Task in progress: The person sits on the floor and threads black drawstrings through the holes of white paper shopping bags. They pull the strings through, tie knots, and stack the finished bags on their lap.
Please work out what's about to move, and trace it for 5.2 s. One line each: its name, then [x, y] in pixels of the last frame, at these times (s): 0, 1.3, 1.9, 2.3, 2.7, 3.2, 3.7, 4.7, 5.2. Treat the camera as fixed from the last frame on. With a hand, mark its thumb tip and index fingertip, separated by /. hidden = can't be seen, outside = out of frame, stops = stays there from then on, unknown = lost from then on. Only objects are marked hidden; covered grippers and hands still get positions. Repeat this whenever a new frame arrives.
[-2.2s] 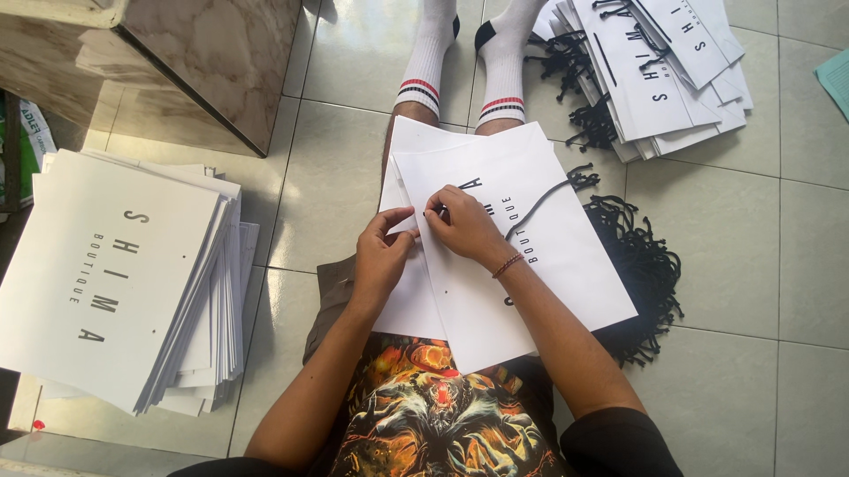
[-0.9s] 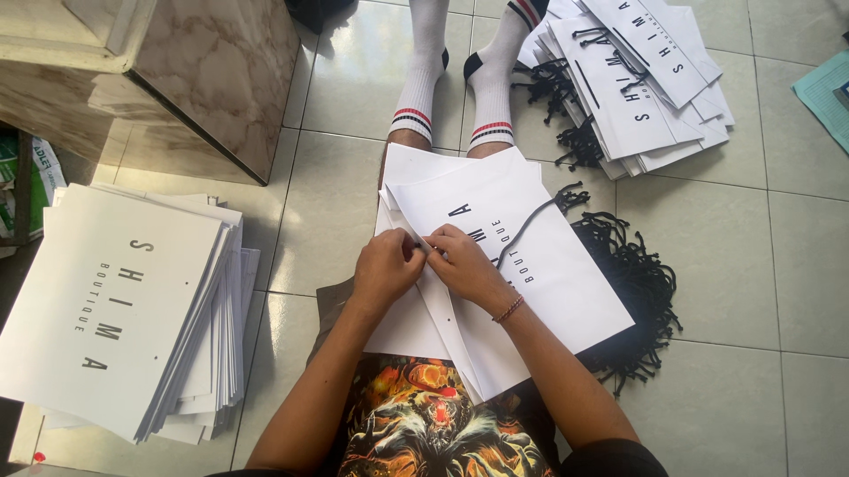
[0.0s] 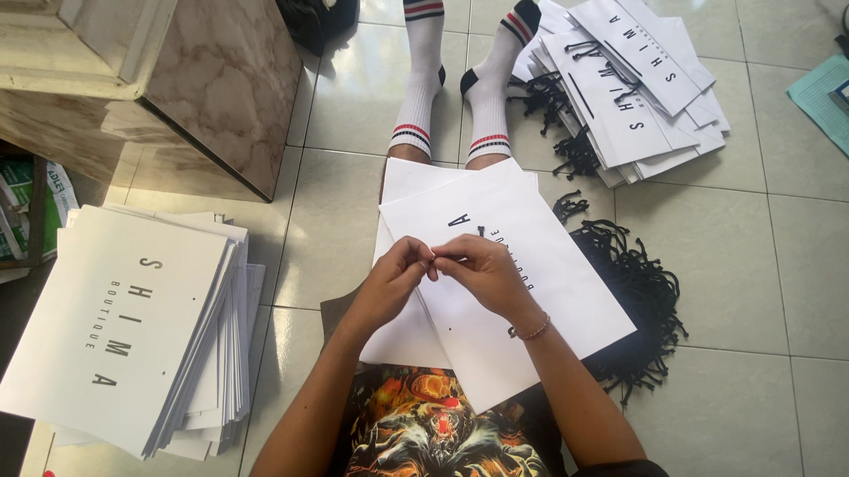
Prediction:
white SHIMA paper bag: [508, 281] [502, 279] [502, 280] [500, 280] [503, 282] [494, 263] [500, 261] stops
black drawstring: [438, 265] [439, 258] [445, 257] [434, 259] [451, 248] [481, 226] [468, 242] [480, 243] [479, 243]
left hand: [426, 264]/[434, 255] [437, 264]/[439, 257] [445, 264]/[445, 256] [440, 262]/[437, 256] [428, 281]/[397, 236] [416, 249]/[400, 228] [444, 278]/[444, 268] [421, 292]/[412, 275] [430, 284]/[423, 274]
right hand: [439, 262]/[431, 247] [449, 255]/[443, 256] [456, 252]/[450, 260] [448, 252]/[441, 258] [462, 254]/[459, 240] [554, 264]/[546, 247] [469, 284]/[461, 261] [443, 300]/[442, 298] [433, 313]/[439, 303]

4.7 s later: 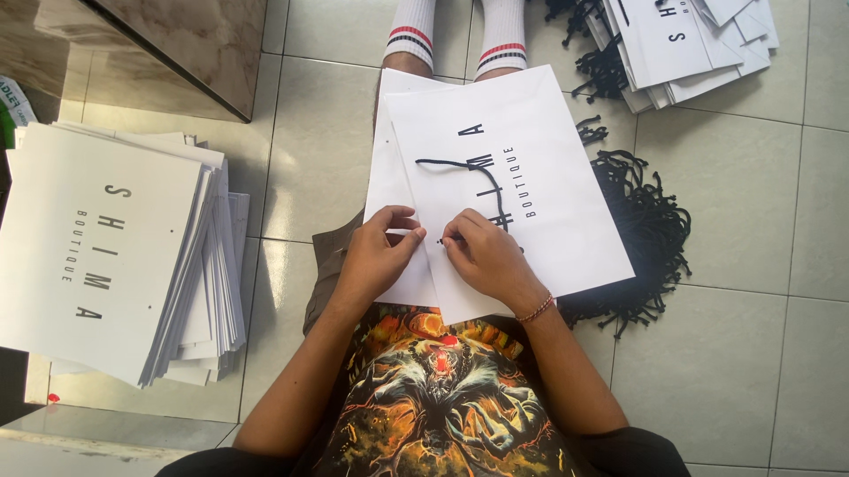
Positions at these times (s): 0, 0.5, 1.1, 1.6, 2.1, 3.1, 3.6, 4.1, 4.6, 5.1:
black drawstring: [490, 176] [489, 176] [487, 179] [488, 180] [486, 180] [437, 208] [437, 203] [440, 203] [437, 202] [430, 199]
left hand: [421, 232]/[411, 212] [431, 223]/[423, 211] [442, 239]/[441, 235] [447, 242]/[445, 240] [443, 244]/[440, 240] [438, 247]/[456, 236] [463, 244]/[460, 239] [461, 253]/[462, 245] [467, 260]/[473, 252] [431, 232]/[399, 167]
right hand: [445, 240]/[445, 237] [434, 254]/[441, 244] [455, 247]/[451, 240] [460, 245]/[453, 235] [460, 244]/[453, 220] [462, 248]/[460, 231] [456, 241]/[457, 235] [473, 247]/[460, 237] [476, 246]/[469, 244] [523, 176]/[551, 144]

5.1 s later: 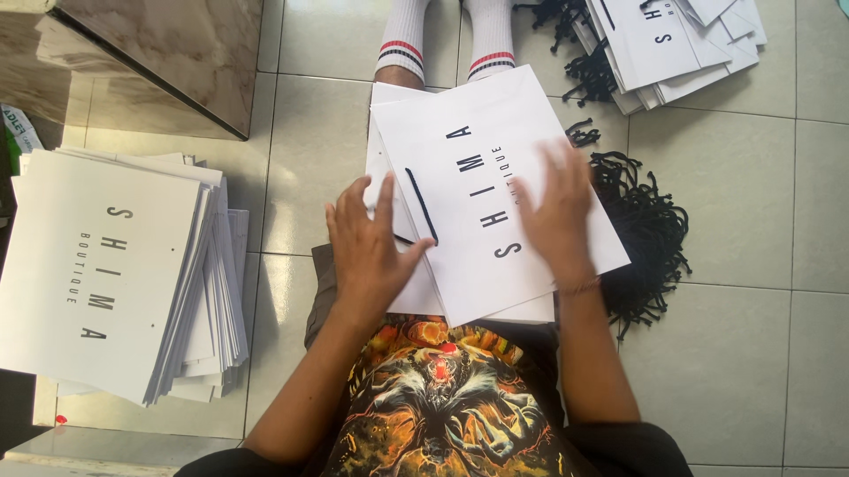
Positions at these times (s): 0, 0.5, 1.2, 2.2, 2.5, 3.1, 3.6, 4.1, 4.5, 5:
white SHIMA paper bag: [499, 193] [534, 86] [476, 233] [501, 216] [501, 216] [501, 216] [502, 215] [502, 213] [507, 216] [512, 218]
black drawstring: [422, 207] [404, 163] [364, 172] stops
left hand: [424, 240]/[390, 177] [395, 207]/[404, 194] [403, 251]/[390, 219] [430, 256]/[409, 245] [448, 239]/[444, 225] [431, 233]/[417, 210] [405, 213]/[394, 191] [402, 200]/[401, 191] [408, 201]/[404, 190] [410, 209]/[408, 215]
right hand: [512, 181]/[538, 149] [661, 143]/[670, 137] [563, 246]/[566, 236] [474, 229]/[471, 222] [463, 231]/[456, 221] [437, 235]/[432, 231] [415, 187]/[417, 190] [413, 189]/[413, 187] [424, 199]/[417, 195] [424, 202]/[418, 197]

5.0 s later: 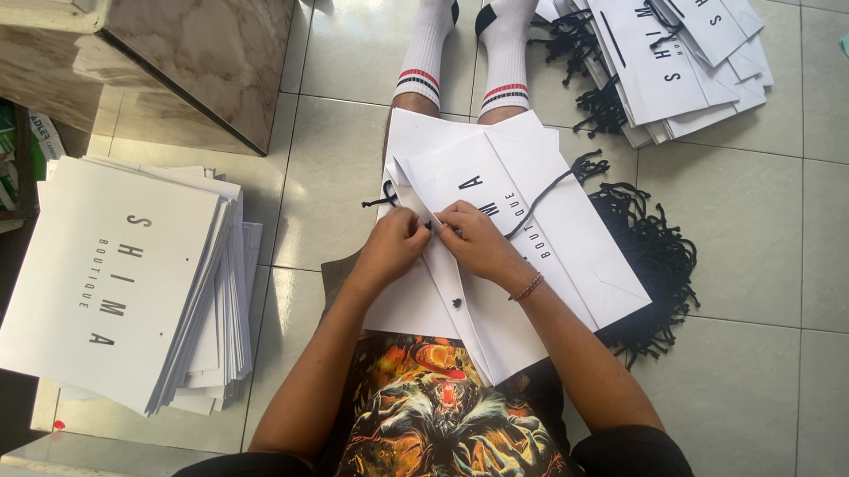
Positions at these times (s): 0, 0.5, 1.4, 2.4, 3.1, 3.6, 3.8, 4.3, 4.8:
white SHIMA paper bag: [523, 244] [515, 247] [514, 246] [512, 244] [508, 246] [510, 224] stops
black drawstring: [531, 209] [436, 227] [451, 233] [456, 236] [463, 221] [485, 201] [483, 205] stops
left hand: [423, 231]/[420, 235] [428, 225]/[431, 206] [453, 238]/[448, 233] [461, 244]/[462, 235] [432, 257]/[398, 216] [428, 219]/[429, 206] [466, 264]/[464, 242] [453, 269]/[451, 239] [435, 268]/[426, 252]
right hand: [437, 224]/[431, 219] [439, 237]/[424, 205] [449, 237]/[453, 234] [474, 234]/[464, 233] [506, 216]/[499, 210] [478, 259]/[477, 248] [470, 258]/[467, 252] [460, 272]/[457, 258] [456, 271]/[454, 267]

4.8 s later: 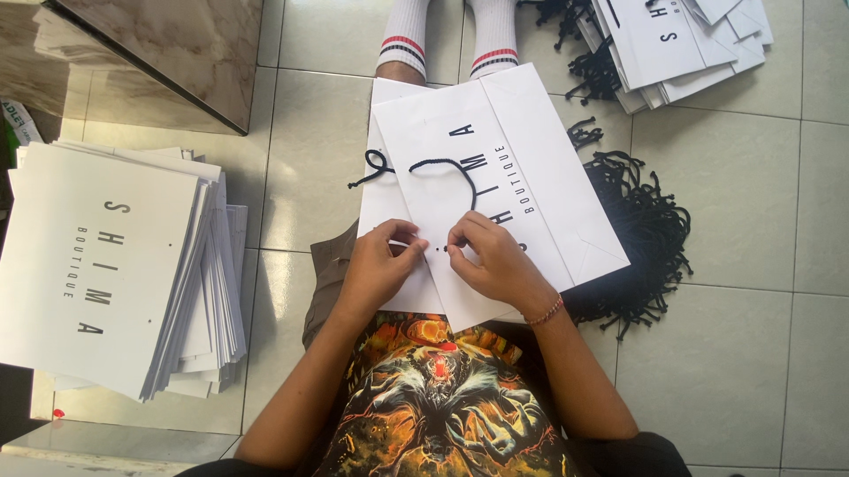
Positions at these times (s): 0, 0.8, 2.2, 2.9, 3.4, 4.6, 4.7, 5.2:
black drawstring: [467, 176] [467, 179] [430, 207] [431, 209] [435, 203] [442, 208] [434, 205] [419, 256]
left hand: [425, 245]/[415, 229] [434, 252]/[433, 238] [394, 241]/[413, 249] [459, 243]/[456, 237] [449, 238]/[456, 234] [453, 230]/[451, 220] [424, 214]/[420, 207] [413, 190]/[409, 181]
right hand: [446, 248]/[444, 243] [445, 255]/[444, 252] [438, 263]/[429, 228] [453, 242]/[444, 228] [459, 230]/[460, 230] [450, 228]/[449, 213] [409, 263]/[434, 220] [461, 270]/[440, 255]

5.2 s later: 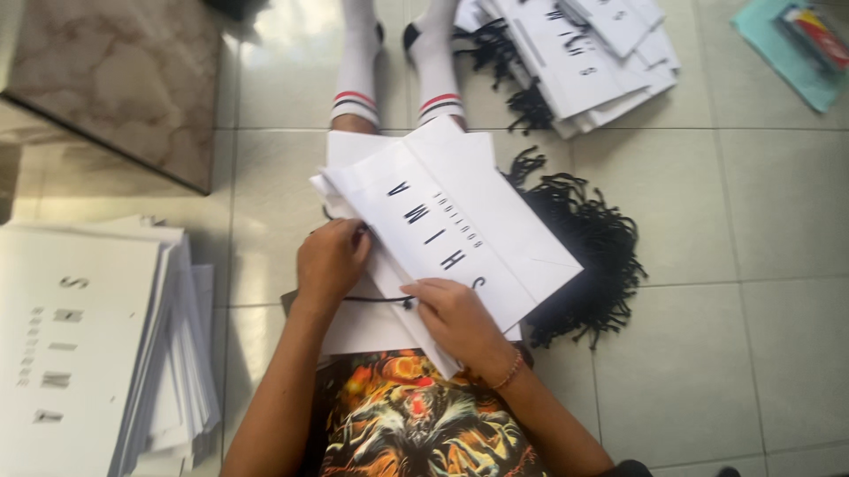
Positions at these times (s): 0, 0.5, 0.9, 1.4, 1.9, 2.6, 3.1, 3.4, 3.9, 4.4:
white SHIMA paper bag: [451, 242] [480, 243] [483, 242] [476, 240] [449, 223] [608, 46] stops
white SHIMA paper bag: [365, 327] [365, 327] [365, 327] [365, 327] [365, 327] [420, 252] [411, 252] [439, 253] [462, 263] [462, 263]
black drawstring: [328, 213] [328, 213] [328, 213] [337, 235] [321, 204] [443, 104] [542, 24] stops
black drawstring: [375, 299] [344, 238] [427, 304] [410, 259] [371, 230] [558, 67] stops
black drawstring: hidden hidden hidden hidden hidden hidden [528, 255] [526, 221] [475, 245] [475, 241]
left hand: [366, 237]/[362, 228] [275, 239]/[275, 235] [404, 291]/[406, 290] [388, 284]/[390, 271] [380, 247]/[385, 227] [354, 254]/[316, 235] [345, 256]/[330, 227] [370, 262]/[348, 236] [386, 271]/[388, 245] [420, 281]/[419, 270]
right hand: [418, 307]/[397, 295] [431, 305]/[415, 302] [417, 308]/[420, 318] [424, 350]/[433, 351] [481, 299]/[482, 283] [561, 197]/[554, 196] [530, 254]/[536, 243] [553, 218]/[542, 201] [430, 279]/[418, 269] [419, 288]/[405, 263]

